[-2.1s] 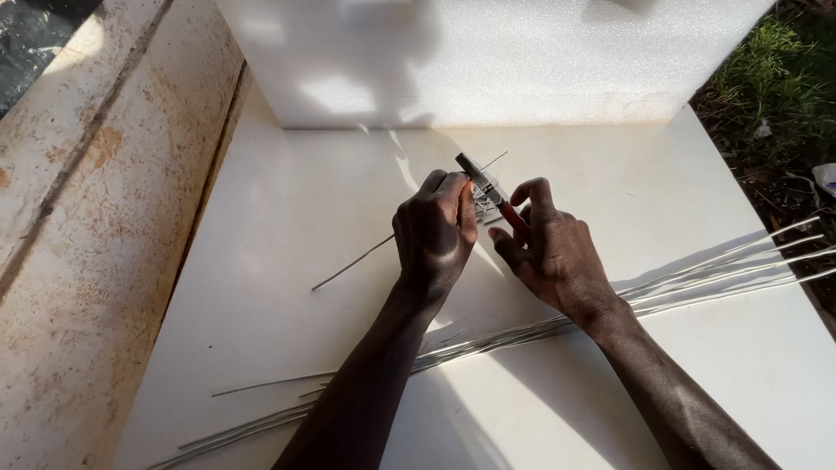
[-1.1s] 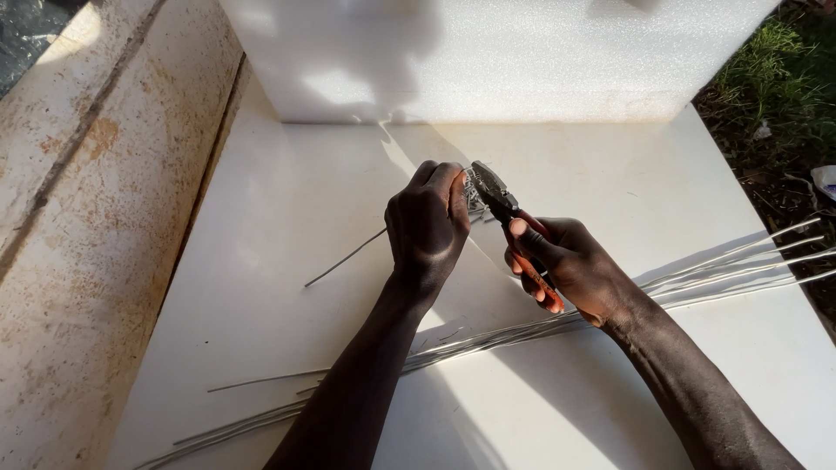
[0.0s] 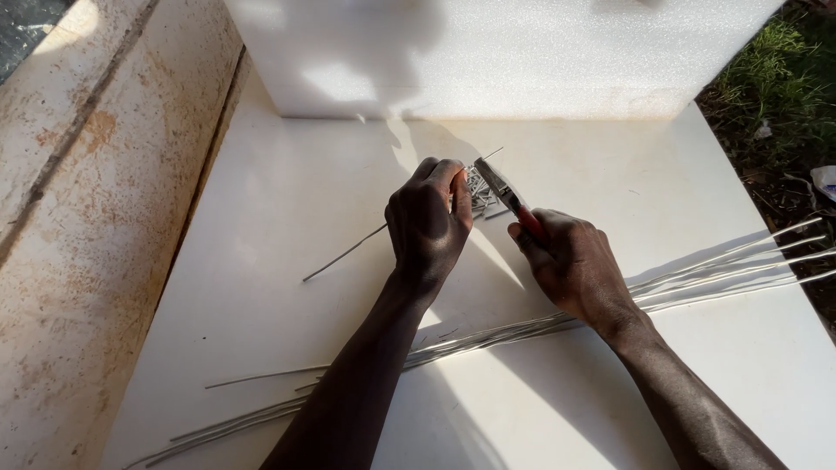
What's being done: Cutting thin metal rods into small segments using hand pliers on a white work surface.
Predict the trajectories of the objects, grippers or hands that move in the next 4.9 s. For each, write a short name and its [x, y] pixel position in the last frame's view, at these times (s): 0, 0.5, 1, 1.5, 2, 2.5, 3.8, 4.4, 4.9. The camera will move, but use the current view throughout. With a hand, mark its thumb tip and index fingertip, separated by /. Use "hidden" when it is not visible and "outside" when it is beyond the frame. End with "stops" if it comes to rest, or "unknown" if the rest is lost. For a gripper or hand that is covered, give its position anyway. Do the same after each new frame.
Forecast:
red-handled pliers: [513, 202] [510, 218] [531, 208] [544, 189] [506, 195] [508, 196] [499, 187] [515, 193] [513, 221]
single thin metal rod: [398, 217] [382, 219] [377, 215] [391, 197] [427, 206] [436, 206] [434, 207] [419, 204] [421, 207]
left hand: [458, 177]/[463, 176] [443, 183]/[449, 165] [444, 180]/[449, 164] [435, 179]/[445, 153] [476, 184]/[477, 180] [480, 189]/[484, 184] [473, 180]/[478, 183] [455, 176]/[457, 172] [464, 172]/[467, 170]
right hand: [518, 228]/[528, 250] [510, 217]/[497, 240] [542, 204]/[517, 230] [533, 204]/[520, 220] [505, 224]/[500, 235] [503, 224]/[505, 236] [494, 201]/[510, 213] [514, 219]/[529, 239] [520, 216]/[522, 256]

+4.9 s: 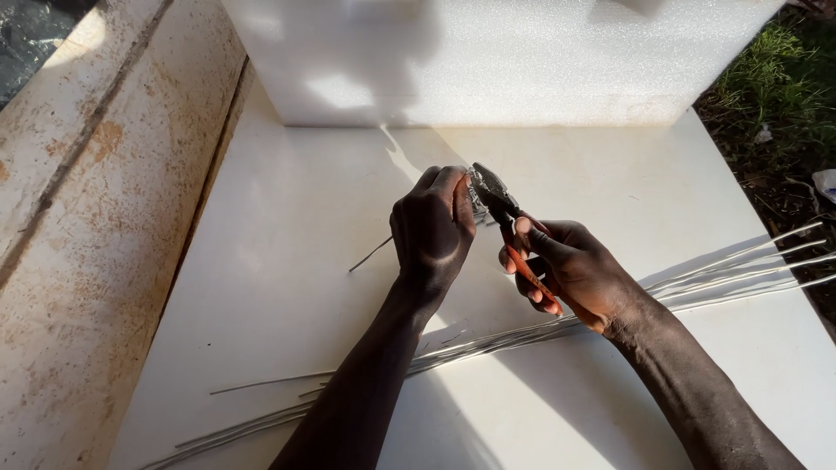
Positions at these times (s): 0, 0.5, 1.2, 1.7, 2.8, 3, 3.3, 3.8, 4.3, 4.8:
red-handled pliers: [512, 227] [512, 205] [517, 198] [504, 205] [511, 201] [507, 195] [510, 197] [511, 196] [511, 200] [526, 197]
single thin metal rod: [421, 214] [397, 225] [412, 212] [426, 211] [461, 215] [458, 211] [460, 213] [460, 212] [451, 206] [445, 207]
left hand: [463, 179]/[466, 177] [449, 185]/[451, 177] [446, 183]/[448, 169] [459, 186]/[463, 183] [486, 192]/[491, 192] [483, 190]/[487, 191] [487, 191]/[492, 190] [488, 190]/[493, 192] [476, 188]/[473, 192] [469, 185]/[469, 192]
right hand: [518, 222]/[521, 262] [515, 235]/[535, 257] [519, 223]/[530, 227] [508, 231]/[518, 245] [507, 227]/[524, 238] [508, 222]/[529, 228] [509, 216]/[520, 220] [509, 212]/[524, 216] [518, 230]/[531, 246] [538, 228]/[542, 252]

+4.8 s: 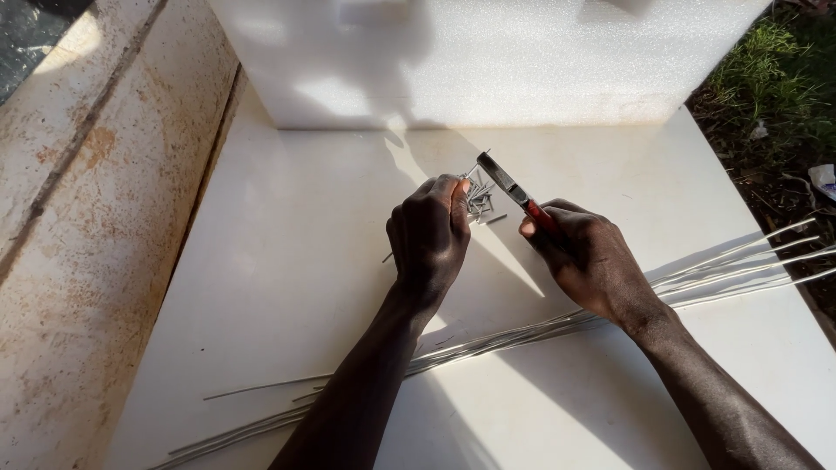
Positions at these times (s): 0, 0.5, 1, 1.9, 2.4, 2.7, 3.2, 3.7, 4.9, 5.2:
red-handled pliers: [519, 196] [504, 199] [524, 195] [503, 206] [499, 204] [503, 203] [512, 200] [516, 199] [514, 210] [510, 205]
single thin metal rod: [438, 208] [429, 207] [413, 218] [444, 197] [462, 200] [464, 199] [471, 204] [474, 203] [454, 200] [452, 196]
left hand: [461, 185]/[461, 193] [453, 186]/[454, 195] [447, 185]/[450, 190] [454, 193]/[464, 181] [472, 194]/[483, 198] [472, 193]/[482, 203] [481, 196]/[489, 200] [481, 196]/[491, 193] [464, 190]/[472, 196] [459, 189]/[463, 197]
right hand: [531, 228]/[535, 251] [510, 229]/[532, 237] [527, 225]/[542, 231] [503, 235]/[510, 235] [498, 233]/[509, 234] [507, 230]/[521, 231] [518, 221]/[532, 225] [528, 218]/[534, 217] [521, 234]/[532, 264] [518, 225]/[538, 246]

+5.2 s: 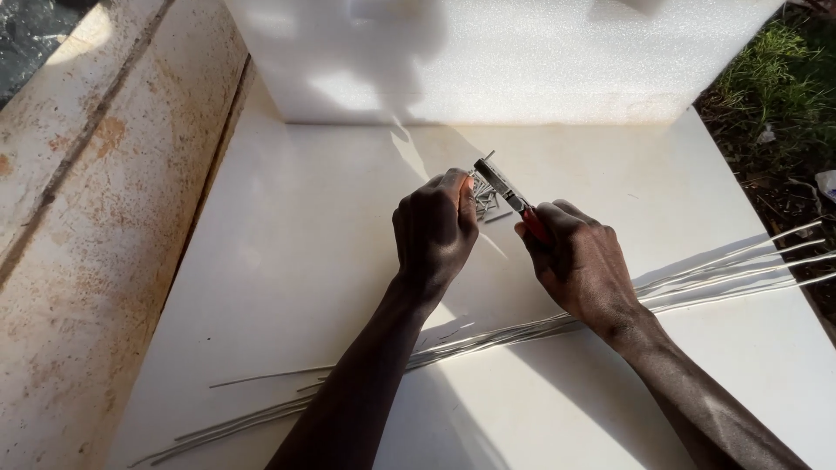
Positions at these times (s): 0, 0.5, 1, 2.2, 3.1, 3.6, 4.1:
single thin metal rod: [457, 192] [433, 185] [436, 181] [487, 189] stops
left hand: [464, 186]/[468, 193] [444, 178]/[454, 186] [442, 180]/[450, 174] [488, 191]/[503, 197] stops
right hand: [522, 223]/[542, 244] [524, 230]/[537, 236] [524, 217]/[536, 217] [516, 221]/[525, 225] [516, 225]/[520, 189] [513, 220]/[529, 219] [524, 209]/[538, 218]

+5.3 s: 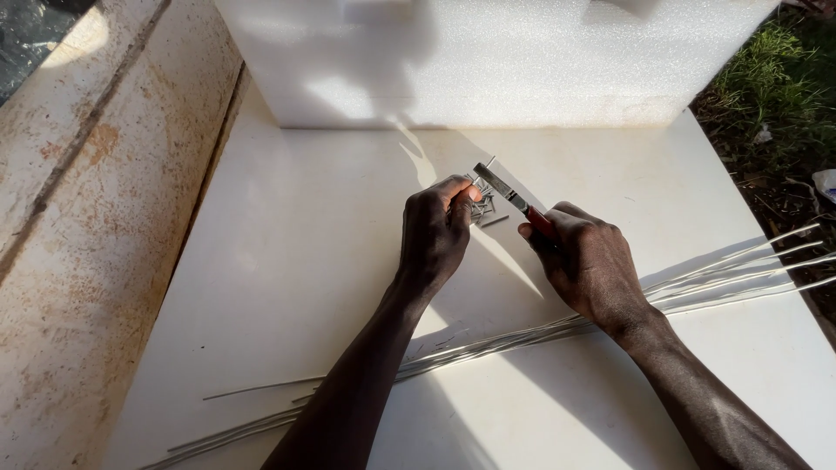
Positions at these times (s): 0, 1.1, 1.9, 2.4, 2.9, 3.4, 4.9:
single thin metal rod: [470, 187] [436, 182] [444, 167] [473, 186] [482, 178] [491, 186] [502, 188]
left hand: [468, 193]/[477, 197] [440, 182]/[456, 187] [441, 187]/[450, 154] [459, 182]/[468, 170] [480, 189]/[487, 193] [482, 192]/[495, 200] [498, 200]/[505, 205]
right hand: [527, 232]/[542, 250] [521, 233]/[538, 253] [522, 223]/[534, 230] [529, 230]/[535, 242] [532, 234]/[536, 243] [525, 236]/[525, 242] [523, 225]/[543, 230]

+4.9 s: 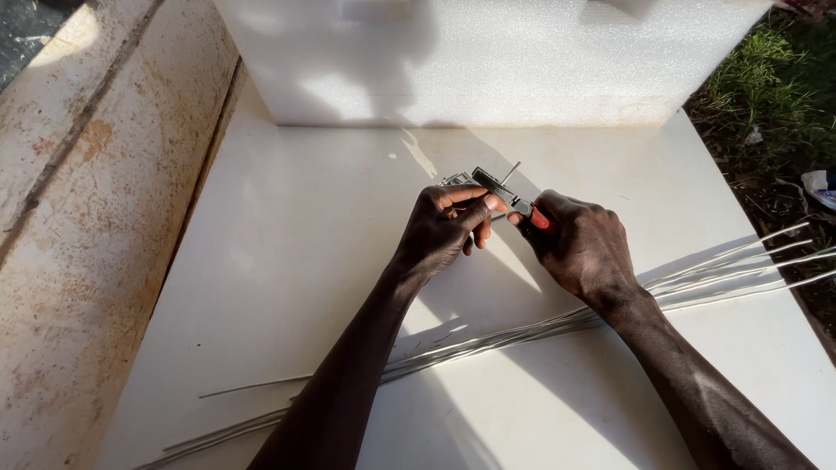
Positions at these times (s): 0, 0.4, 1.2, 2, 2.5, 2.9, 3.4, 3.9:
red-handled pliers: [519, 205] [516, 202] [516, 201] [520, 203] [525, 222] [510, 200] [513, 196] [544, 195]
single thin metal rod: [499, 187] [494, 184] [474, 175] [472, 178] [471, 189] [433, 176] [432, 177] hidden
left hand: [495, 199]/[503, 204] [491, 196]/[497, 198] [471, 184]/[480, 193] [466, 189]/[478, 198] [474, 183]/[486, 195] [433, 181]/[444, 184] [427, 188]/[443, 173] [431, 187]/[449, 168]
right hand: [520, 224]/[540, 229] [524, 217]/[540, 227] [523, 224]/[533, 232] [528, 226]/[541, 244] [528, 227]/[538, 263] [520, 222]/[540, 234] [525, 223]/[542, 226] [547, 221]/[566, 223]

